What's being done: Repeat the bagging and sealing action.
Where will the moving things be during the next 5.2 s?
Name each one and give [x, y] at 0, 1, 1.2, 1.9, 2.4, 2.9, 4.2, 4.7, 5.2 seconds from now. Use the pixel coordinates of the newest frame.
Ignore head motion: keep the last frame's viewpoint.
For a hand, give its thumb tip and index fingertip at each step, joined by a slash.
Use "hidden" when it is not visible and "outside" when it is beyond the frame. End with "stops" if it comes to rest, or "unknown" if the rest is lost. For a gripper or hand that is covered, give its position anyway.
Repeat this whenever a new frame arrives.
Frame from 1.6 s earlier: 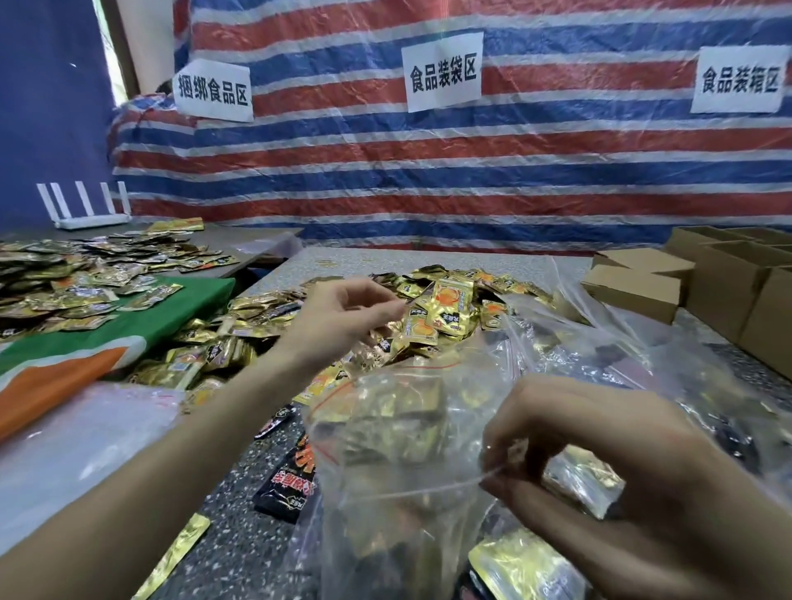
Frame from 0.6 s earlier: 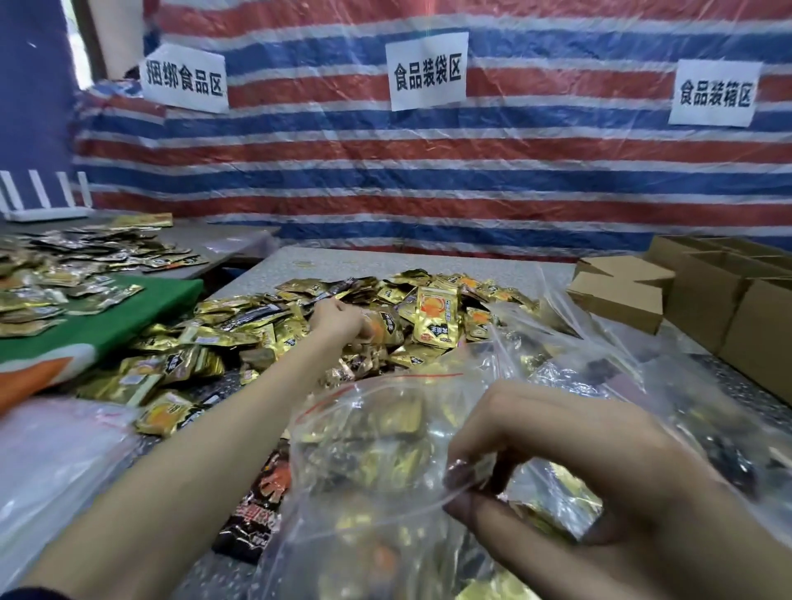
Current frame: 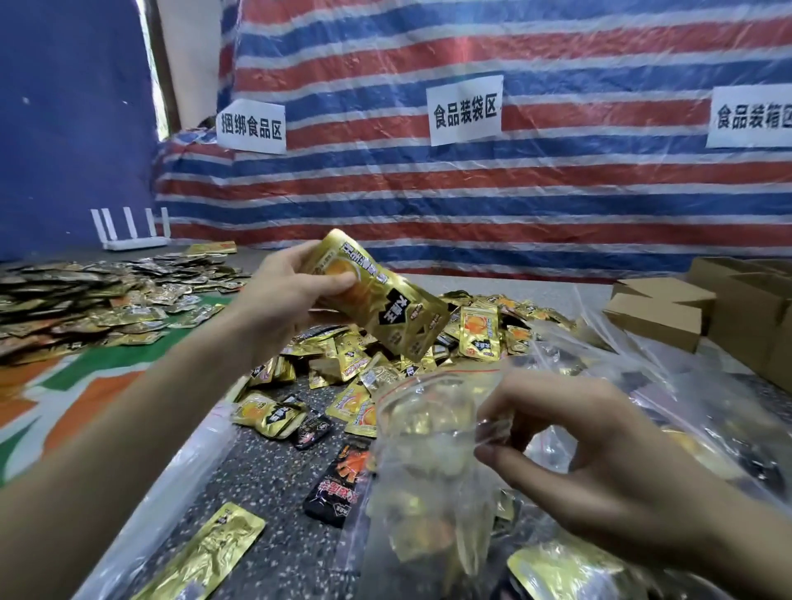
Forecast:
clear zip bag: [433, 482] [414, 504] [411, 507] [417, 524] [405, 502] [401, 507] [405, 515] [404, 522] [416, 514]
bundle of golden snack packets: [377, 294] [417, 367] [422, 359] [391, 563] [361, 547] [354, 560] [371, 555] [371, 559] [384, 549]
left hand: [356, 282]/[357, 259] [418, 339]/[417, 331] [428, 323]/[424, 311] [457, 440]/[405, 469] [348, 423]/[342, 422] [312, 430]/[319, 396] [351, 408]/[350, 412] [350, 416]/[350, 421] [357, 409]/[357, 427]
right hand: [482, 451]/[490, 454] [464, 464]/[465, 465] [460, 464]/[460, 468] [463, 454]/[472, 462] [493, 456]/[493, 455] [504, 441]/[485, 433] [345, 409]/[349, 410] [355, 412]/[349, 418] [375, 405]/[380, 410]

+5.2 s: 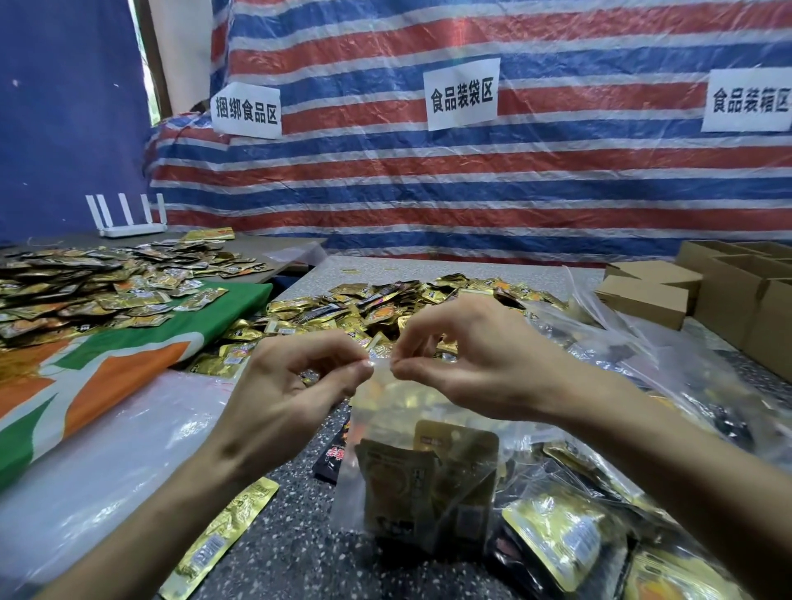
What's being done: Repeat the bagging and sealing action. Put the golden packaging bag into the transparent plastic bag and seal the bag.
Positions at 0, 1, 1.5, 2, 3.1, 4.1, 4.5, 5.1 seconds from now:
clear zip bag: [423, 460] [418, 453] [427, 455] [439, 478] [421, 401] stops
bundle of golden snack packets: [396, 489] [387, 487] [388, 492] [423, 508] [402, 423] stops
clear zip bag: hidden hidden hidden hidden hidden [119, 472] [146, 457] [369, 332]
left hand: [370, 368]/[370, 384] [352, 369]/[357, 381] [367, 372]/[365, 377] [481, 382]/[484, 386] [434, 369]/[440, 354] [172, 440]/[177, 444] [146, 388]/[140, 394] [357, 360]/[354, 359]
right hand: [386, 365]/[390, 371] [510, 386]/[511, 394] [545, 405]/[575, 424] [460, 484]/[463, 461] [525, 344]/[536, 311] [418, 442]/[410, 433] [421, 441]/[412, 433] [409, 338]/[396, 400]

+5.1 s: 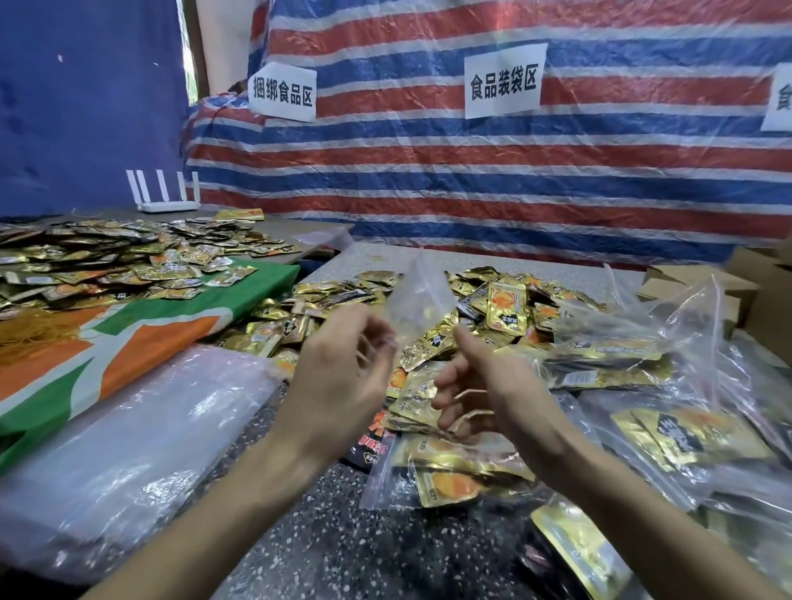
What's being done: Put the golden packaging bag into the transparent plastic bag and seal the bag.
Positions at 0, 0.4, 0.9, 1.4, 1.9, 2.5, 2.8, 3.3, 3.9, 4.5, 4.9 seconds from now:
clear zip bag: [408, 315] [486, 365] [500, 364] [502, 354] [492, 313] [521, 320] [539, 323] [520, 329] [488, 346] [498, 342] [532, 353]
bundle of golden snack packets: hidden hidden hidden hidden [442, 330] [442, 330] [429, 332] [419, 319] [568, 191] [535, 245] [551, 259]
left hand: [394, 344]/[392, 342] [489, 398]/[483, 369] [530, 312]/[505, 360] [492, 308]/[482, 351] [471, 284]/[474, 310] [444, 312]/[438, 329] [469, 346]/[443, 329] [403, 307]/[420, 280] [504, 244]/[483, 203] [540, 291]/[509, 254] [538, 270]/[517, 297]
right hand: [454, 324]/[432, 387] [485, 323]/[492, 333] [505, 333]/[529, 348] [547, 324]/[571, 309] [539, 323]/[518, 335] [577, 287]/[552, 294] [573, 299]/[566, 302] [551, 316]/[542, 320] [515, 335]/[515, 344] [519, 311]/[507, 315] [543, 272]/[534, 266]

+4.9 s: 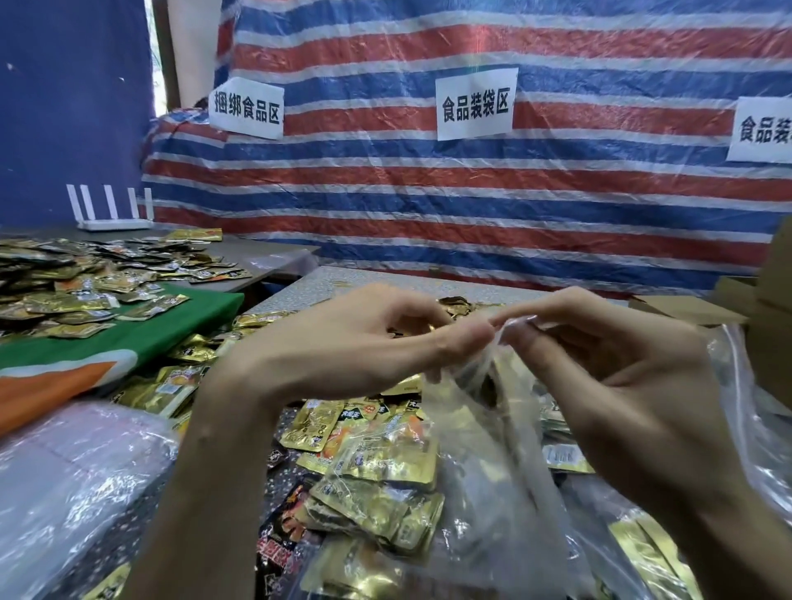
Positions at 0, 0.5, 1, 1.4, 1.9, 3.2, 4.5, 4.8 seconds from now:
clear zip bag: [489, 464] [457, 396] [465, 424] [467, 421] [468, 425] [467, 464] [449, 473] [443, 469]
bundle of golden snack packets: [480, 390] hidden [449, 456] [469, 435] [491, 453] hidden hidden hidden
bundle of golden snack packets: hidden hidden hidden hidden [378, 279] [439, 442] [490, 468] [462, 461]
left hand: [495, 332]/[471, 360] [429, 267]/[441, 257] [400, 373]/[402, 358] [392, 365]/[391, 367] [356, 244]/[360, 247] [535, 375]/[478, 399] [421, 387]/[422, 368] [421, 361]/[418, 348]
right hand: [504, 332]/[491, 324] [532, 339]/[521, 353] [507, 365]/[500, 382] [498, 362]/[500, 390] [497, 382]/[495, 400] [477, 348]/[461, 342] [539, 388]/[564, 387] [533, 396]/[550, 390]

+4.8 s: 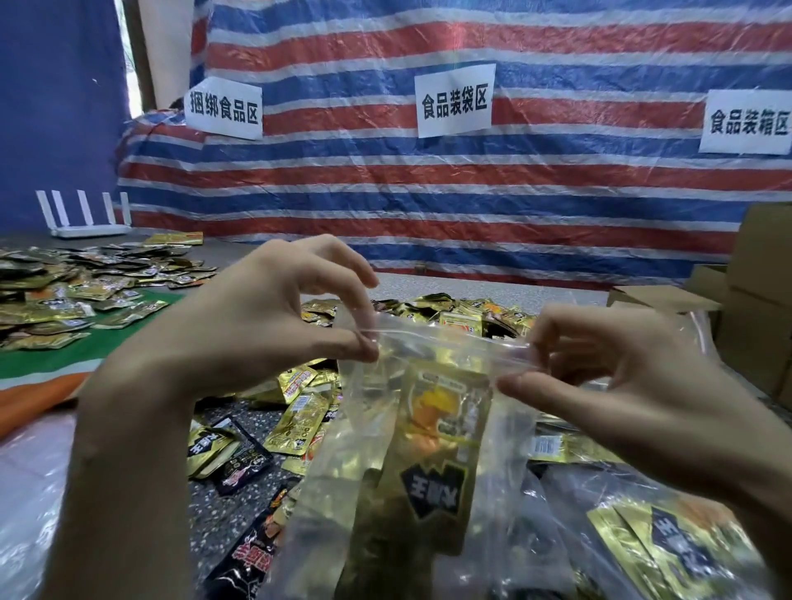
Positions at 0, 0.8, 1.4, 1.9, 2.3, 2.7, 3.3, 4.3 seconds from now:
clear zip bag: [415, 464] [430, 459] [431, 462] [427, 463] [424, 456] [415, 447] [386, 424] [429, 339]
bundle of golden snack packets: [386, 544] [387, 554] [385, 548] [394, 516] [411, 504] [405, 488] [338, 503] [382, 383]
bundle of golden snack packets: [433, 455] [449, 477] [444, 480] [510, 521] [516, 514] [522, 494] [448, 478] [433, 395]
left hand: [390, 358]/[390, 345] [345, 345]/[364, 296] [327, 346]/[337, 334] [466, 340]/[464, 338] [467, 347]/[460, 345] [455, 333]/[442, 366] [375, 283]/[372, 308] [389, 219]/[401, 239]
right hand: [501, 388]/[520, 381] [577, 409]/[542, 357] [573, 423]/[569, 356] [445, 365]/[439, 341] [455, 367]/[458, 369] [448, 373]/[442, 359] [467, 378]/[459, 373] [482, 395]/[485, 343]

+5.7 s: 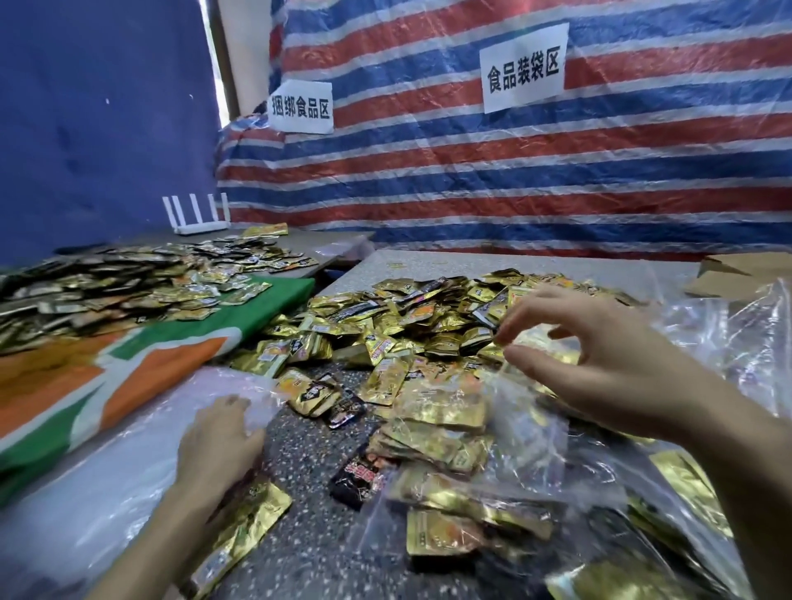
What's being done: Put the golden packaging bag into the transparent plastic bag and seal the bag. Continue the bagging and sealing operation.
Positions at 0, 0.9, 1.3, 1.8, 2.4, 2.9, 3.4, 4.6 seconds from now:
clear zip bag: [161, 458] [375, 354] [466, 436] [510, 374] [455, 344] [446, 357] [463, 355] [483, 353]
bundle of golden snack packets: hidden hidden hidden hidden hidden hidden [365, 353] [421, 263]
left hand: [265, 427]/[255, 413] [399, 330]/[408, 317] [522, 368]/[526, 381] [545, 305]/[529, 349] [484, 305]/[476, 328] [406, 274]/[407, 306] [357, 373]/[371, 350] [400, 252]/[408, 261]
right hand: [506, 350]/[491, 347] [539, 279]/[506, 338] [512, 319]/[530, 362] [518, 345]/[545, 355] [519, 328]/[505, 334] [532, 334]/[522, 332] [523, 334]/[515, 332] [509, 350]/[497, 350]

